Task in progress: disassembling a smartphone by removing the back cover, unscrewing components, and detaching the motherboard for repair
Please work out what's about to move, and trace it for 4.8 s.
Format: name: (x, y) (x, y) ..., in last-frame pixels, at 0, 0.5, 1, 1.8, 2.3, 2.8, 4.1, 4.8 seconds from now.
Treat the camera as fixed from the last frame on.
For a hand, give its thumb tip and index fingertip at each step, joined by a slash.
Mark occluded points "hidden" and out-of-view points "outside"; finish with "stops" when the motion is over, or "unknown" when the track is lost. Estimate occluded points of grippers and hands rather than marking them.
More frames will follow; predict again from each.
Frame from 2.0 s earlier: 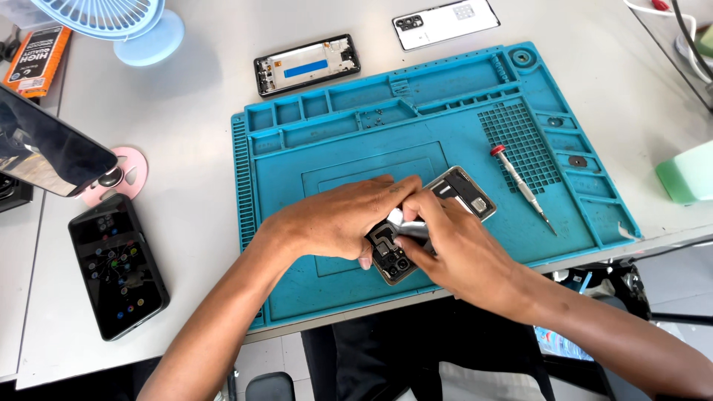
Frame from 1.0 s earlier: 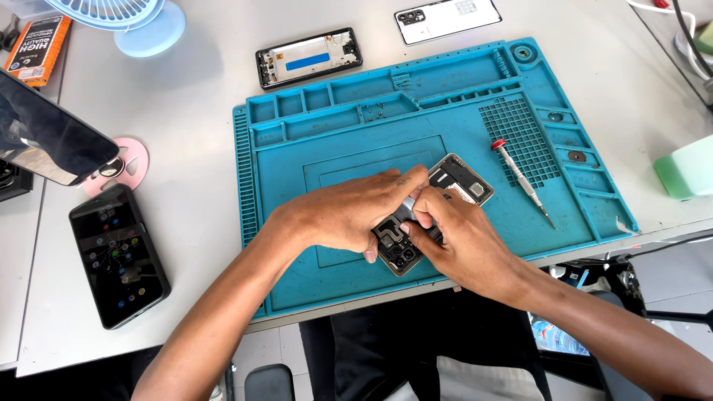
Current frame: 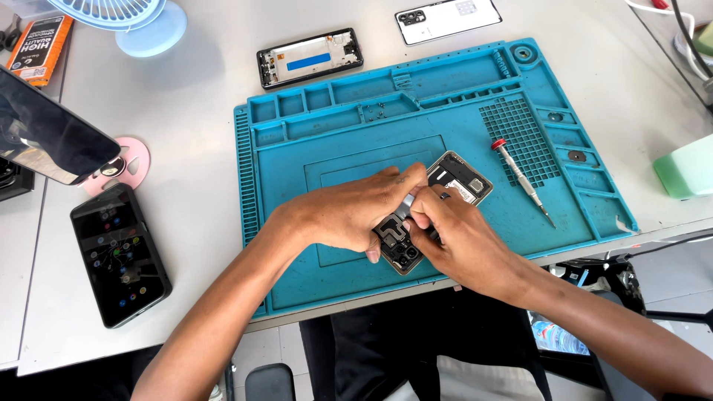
black motherboard cover with foil sheet: (400, 233) (400, 233) (401, 232) (398, 227) (404, 231) (405, 230) (407, 229) (352, 102)
left hand: (377, 272)/(427, 196) (380, 275)/(424, 200) (380, 275)/(433, 185) (378, 273)/(426, 188) (379, 275)/(421, 193) (376, 272)/(421, 188) (385, 274)/(419, 196) (317, 120)/(290, 88)
right hand: (410, 226)/(424, 227) (409, 227)/(424, 220) (411, 221)/(432, 222) (406, 237)/(419, 223) (408, 221)/(432, 218) (409, 219)/(437, 216) (414, 213)/(441, 212) (353, 94)/(374, 81)

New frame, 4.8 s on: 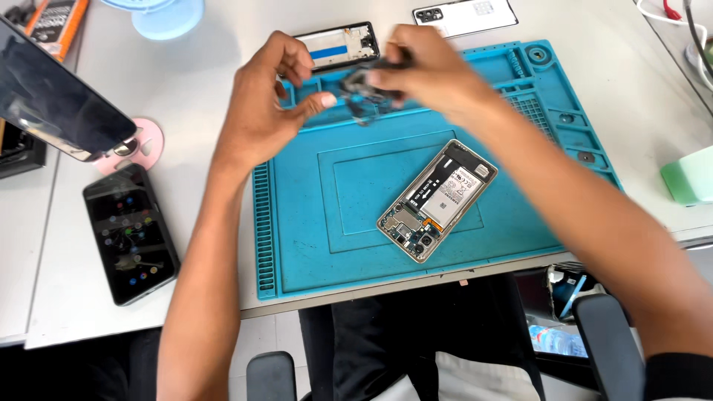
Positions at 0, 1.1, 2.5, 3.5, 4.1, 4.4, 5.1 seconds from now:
black motherboard cover with foil sheet: (370, 91) (302, 96) (302, 102) stops
small black speaker module: (471, 163) (478, 164) (463, 135) (346, 89) stops
gray desk drawer: hidden (457, 281) (457, 281) (457, 281) (455, 312) (464, 332) (493, 343)
left hand: (337, 106)/(314, 72) (306, 125)/(289, 75) (452, 234)/(443, 173) (443, 243)/(434, 184) (435, 239)/(451, 183) (434, 238)/(451, 183) (445, 242)/(453, 179)
right hand: (371, 83)/(394, 72) (456, 138)/(451, 134) (469, 145)/(452, 124) (495, 386)/(487, 398) (488, 299)/(481, 291) (506, 382)/(487, 364) (589, 329)/(595, 328)

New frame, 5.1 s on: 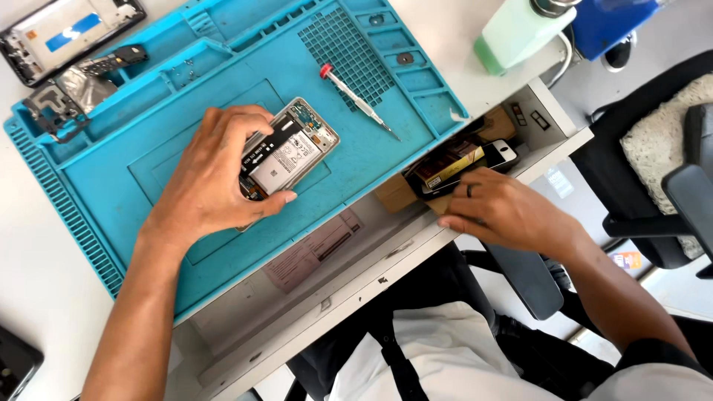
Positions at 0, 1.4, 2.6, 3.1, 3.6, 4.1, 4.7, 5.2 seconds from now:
opened smartphone with exposed battery: (272, 163) (258, 144) (268, 165) (272, 171) stops
gray desk drawer: (373, 267) (305, 208) hidden hidden hidden hidden hidden hidden
left hand: (293, 200)/(269, 135) (255, 194)/(240, 128) (248, 243)/(217, 166) (252, 243)/(220, 157) (240, 251)/(209, 154) (244, 249)/(209, 165) (252, 239)/(207, 167) (245, 246)/(205, 168)
right hand: (440, 223)/(450, 217) (437, 112)/(430, 105) (267, 186)/(241, 199) (256, 185)/(228, 188) (243, 169)/(219, 163) (240, 172)/(205, 160) stops

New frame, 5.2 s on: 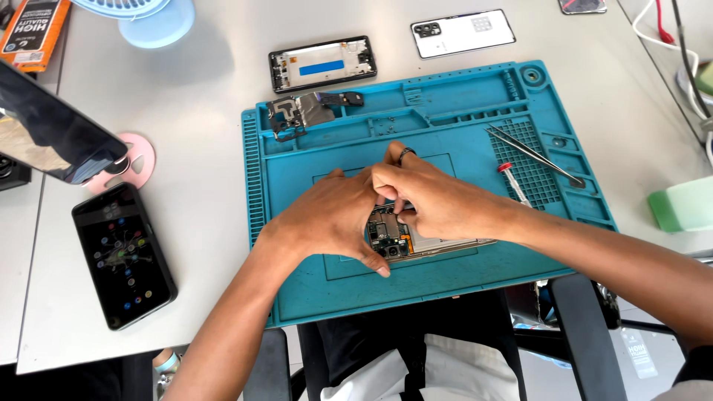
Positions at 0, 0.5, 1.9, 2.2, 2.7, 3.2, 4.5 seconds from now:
opened smartphone with exposed battery: (426, 232) (426, 232) (449, 232) stops
silver screwdriver with red cap: (517, 189) (517, 189) (535, 173) (524, 188) (520, 199) (519, 196) (544, 193)
left hand: (400, 289)/(383, 207) (399, 288)/(384, 206) (475, 262)/(472, 201) stops
right hand: (403, 220)/(397, 200) (408, 217)/(406, 193) (509, 192)/(564, 123) (498, 204)/(540, 154) (498, 204)/(523, 185) (501, 209)/(521, 181) (503, 215)/(539, 171)

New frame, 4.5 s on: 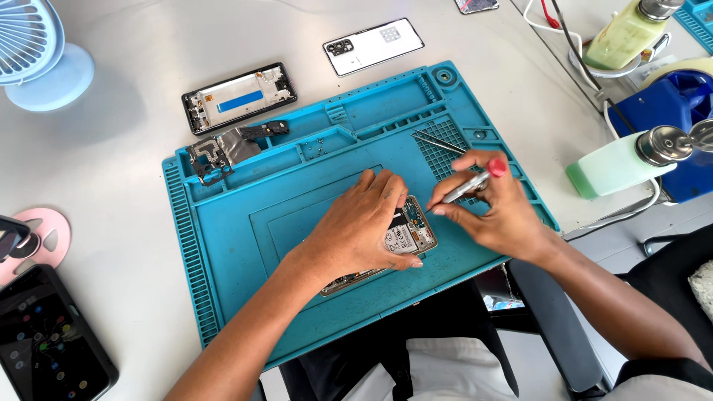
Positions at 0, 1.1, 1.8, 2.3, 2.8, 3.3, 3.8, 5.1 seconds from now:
opened smartphone with exposed battery: (390, 241) (390, 240) (390, 239) (391, 239) (391, 239) (389, 240) (390, 240) (369, 243)
silver screwdriver with red cap: (467, 186) (524, 147) (550, 137) (566, 137) (461, 200) (447, 208) (448, 207) (401, 210)
left hand: (422, 262)/(402, 206) (420, 261)/(402, 208) (416, 270)/(396, 212) (416, 270)/(395, 210) (419, 262)/(401, 205) (421, 263)/(403, 204) (422, 264)/(403, 206) (329, 252)/(330, 212)
right hand: (437, 213)/(457, 166) (486, 166)/(513, 147) (516, 151)/(542, 140) (519, 150)/(550, 133) (437, 222)/(476, 169) (434, 223)/(446, 198) (436, 223)/(445, 197) (383, 240)/(405, 173)

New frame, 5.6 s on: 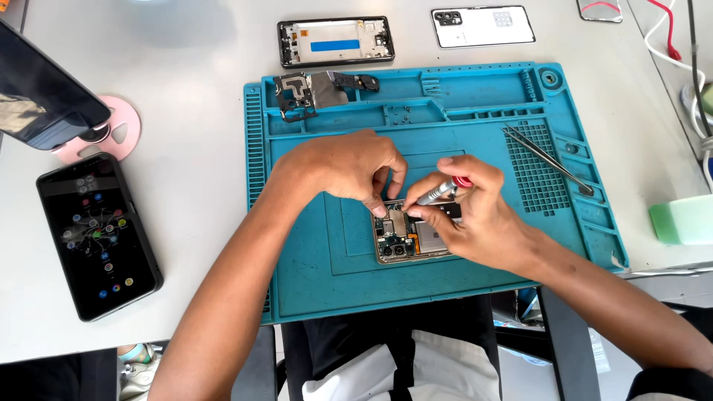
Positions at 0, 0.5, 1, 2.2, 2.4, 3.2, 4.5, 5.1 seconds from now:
opened smartphone with exposed battery: (428, 231) (428, 231) (428, 231) (428, 231) (428, 231) (428, 231) (462, 234) (493, 229)
silver screwdriver with red cap: (438, 193) (418, 213) (436, 224) (438, 230) (438, 227) (639, 163) (526, 168) (526, 168)
metal tweezers: (549, 158) (549, 158) (549, 158) (549, 158) (549, 158) (549, 158) (544, 150) (571, 183)
left hand: (383, 220)/(388, 198) (385, 214)/(391, 198) (385, 215)/(390, 197) (387, 216)/(391, 199) (387, 214)/(392, 199) (388, 214)/(388, 203) (442, 292)/(417, 185) (515, 288)/(485, 191)
right hand: (416, 211)/(442, 165) (403, 228)/(419, 187) (418, 238)/(440, 202) (422, 248)/(428, 222) (418, 248)/(426, 216) (579, 185)/(621, 164) (553, 162)/(553, 145) (572, 199)/(563, 170)

